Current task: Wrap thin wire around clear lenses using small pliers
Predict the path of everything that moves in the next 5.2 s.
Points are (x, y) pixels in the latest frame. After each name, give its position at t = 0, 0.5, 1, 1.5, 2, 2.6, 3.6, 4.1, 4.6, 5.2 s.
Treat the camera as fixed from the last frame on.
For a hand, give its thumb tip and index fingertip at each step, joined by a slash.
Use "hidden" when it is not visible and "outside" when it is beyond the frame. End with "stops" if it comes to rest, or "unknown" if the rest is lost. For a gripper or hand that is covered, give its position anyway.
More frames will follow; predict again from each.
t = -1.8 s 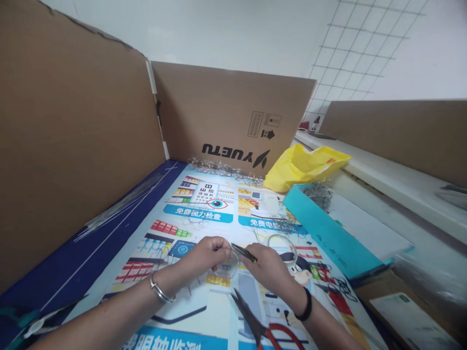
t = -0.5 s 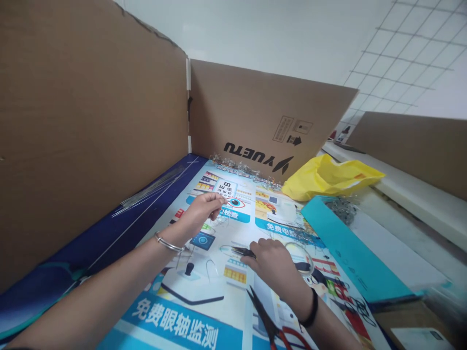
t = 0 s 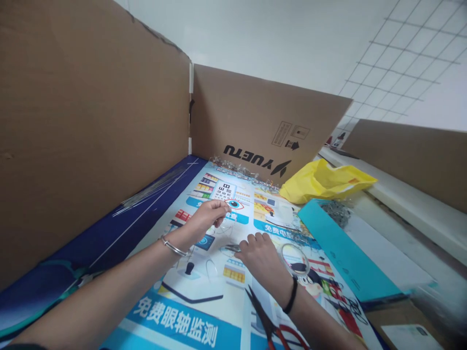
small dark needle-nose pliers: (236, 249) (242, 248) (255, 245) (256, 246) (257, 247) (258, 246) (258, 250) (254, 252) (253, 255) (257, 250)
clear lens with thin silver wire: (228, 218) (229, 220) (244, 253) (246, 251) (244, 241) (247, 246) (240, 247) (239, 249) (239, 250) (240, 246)
left hand: (230, 208)/(229, 213) (230, 213)/(229, 216) (251, 242)/(251, 247) (251, 241)/(250, 247) (240, 233)/(243, 238) (241, 240)/(247, 245) (241, 242)/(238, 250) (239, 244)/(234, 252) (238, 244)/(233, 252) (240, 244)/(237, 249)
right hand: (238, 254)/(245, 252) (241, 253)/(249, 255) (256, 248)/(260, 264) (255, 249)/(257, 263) (255, 246)/(261, 263) (256, 246)/(263, 262) (255, 252)/(260, 258) (254, 256)/(263, 257) (253, 259)/(262, 258) (255, 253)/(262, 256)

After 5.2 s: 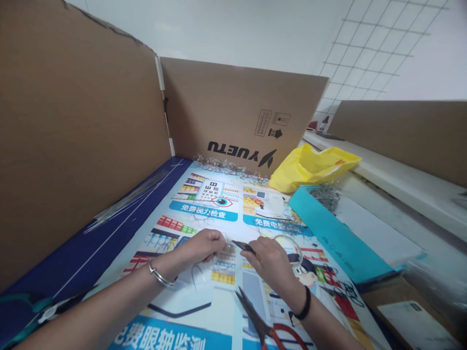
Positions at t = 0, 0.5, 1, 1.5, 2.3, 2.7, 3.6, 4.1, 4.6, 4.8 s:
left hand: (225, 245)/(223, 250) (222, 238)/(221, 243) (224, 241)/(222, 248) (225, 244)/(223, 251) (226, 246)/(224, 253) (225, 247)/(223, 253) (228, 248)/(224, 254) (227, 249)/(224, 256) (221, 236)/(219, 241) (225, 239)/(222, 244)

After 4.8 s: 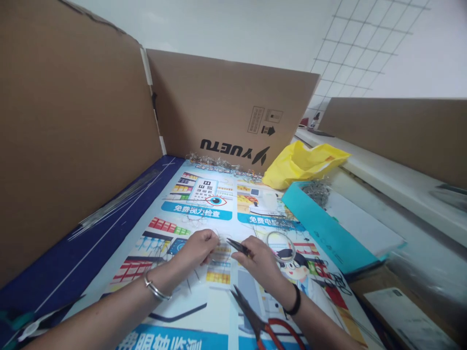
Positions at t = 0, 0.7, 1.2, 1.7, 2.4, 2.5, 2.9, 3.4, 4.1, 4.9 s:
clear lens with thin silver wire: (221, 245) (224, 246) (224, 248) (225, 248) (223, 253) (223, 253) (222, 254) (223, 255) (225, 257) (220, 256)
left hand: (220, 239)/(217, 244) (222, 241)/(216, 248) (225, 243)/(217, 250) (223, 243)/(221, 247) (227, 248)/(226, 249) (227, 248)/(225, 250) (223, 251)/(221, 255) (223, 255)/(228, 259) (223, 257)/(230, 264) (216, 250)/(222, 254)
right hand: (234, 252)/(243, 255) (249, 244)/(252, 244) (242, 251)/(249, 251) (240, 253)/(249, 261) (239, 257)/(246, 262) (239, 257)/(246, 263) (238, 258)/(246, 264) (236, 258)/(245, 266) (234, 257)/(245, 267) (237, 257)/(244, 261)

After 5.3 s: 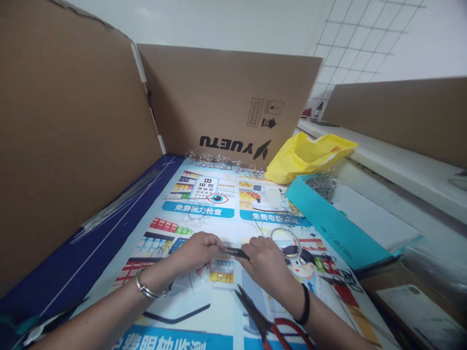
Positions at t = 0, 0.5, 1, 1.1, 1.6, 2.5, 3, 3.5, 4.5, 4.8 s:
left hand: (217, 250)/(225, 254) (216, 252)/(225, 253) (217, 250)/(225, 252) (217, 249)/(225, 251) (219, 246)/(225, 249) (219, 246)/(223, 250) (220, 246)/(223, 248) (221, 244)/(221, 247) (224, 241)/(222, 246) (226, 236)/(224, 247)

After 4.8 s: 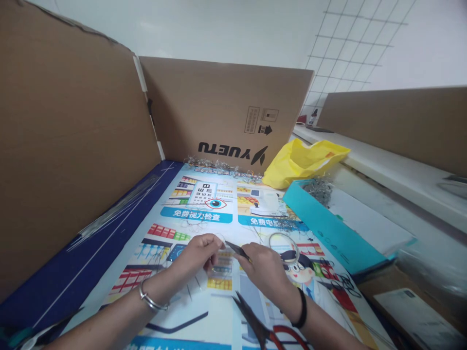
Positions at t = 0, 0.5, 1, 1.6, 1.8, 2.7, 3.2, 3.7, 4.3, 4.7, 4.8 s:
left hand: (224, 241)/(222, 252) (220, 250)/(225, 252) (221, 250)/(224, 255) (224, 248)/(222, 256) (223, 248)/(223, 256) (220, 246)/(221, 254) (219, 247)/(220, 255) (220, 245)/(218, 256) stops

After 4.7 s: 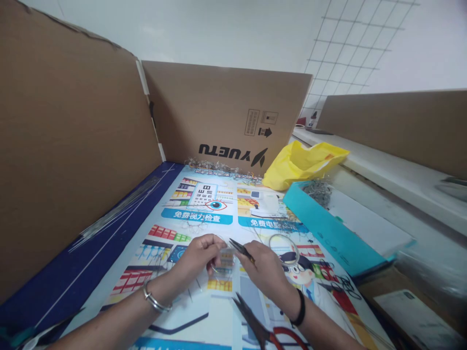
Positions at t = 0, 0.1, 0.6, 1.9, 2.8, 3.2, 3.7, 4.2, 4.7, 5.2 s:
small dark needle-nose pliers: (242, 250) (241, 250) (241, 251) (208, 282) (226, 245) (218, 256) (222, 246) (207, 241) (193, 240) (215, 240)
clear lens with thin silver wire: (225, 260) (225, 260) (222, 257) (183, 218) (182, 215) (191, 225) (173, 230) (156, 232) (156, 244) (175, 245)
left hand: (224, 248)/(224, 252) (223, 247)/(224, 251) (221, 245)/(222, 248) (179, 205)/(181, 208) (176, 203)/(179, 205) (188, 214)/(188, 219) (168, 218)/(170, 221) (149, 223)/(153, 226) (143, 222)/(149, 224) (173, 231)/(176, 236)
right hand: (240, 253)/(245, 258) (239, 254)/(245, 259) (238, 254)/(244, 260) (226, 282)/(221, 285) (223, 250)/(230, 258) (227, 257)/(227, 259) (221, 253)/(230, 248) (207, 246)/(216, 243) (193, 246)/(202, 242) (214, 246)/(224, 244)

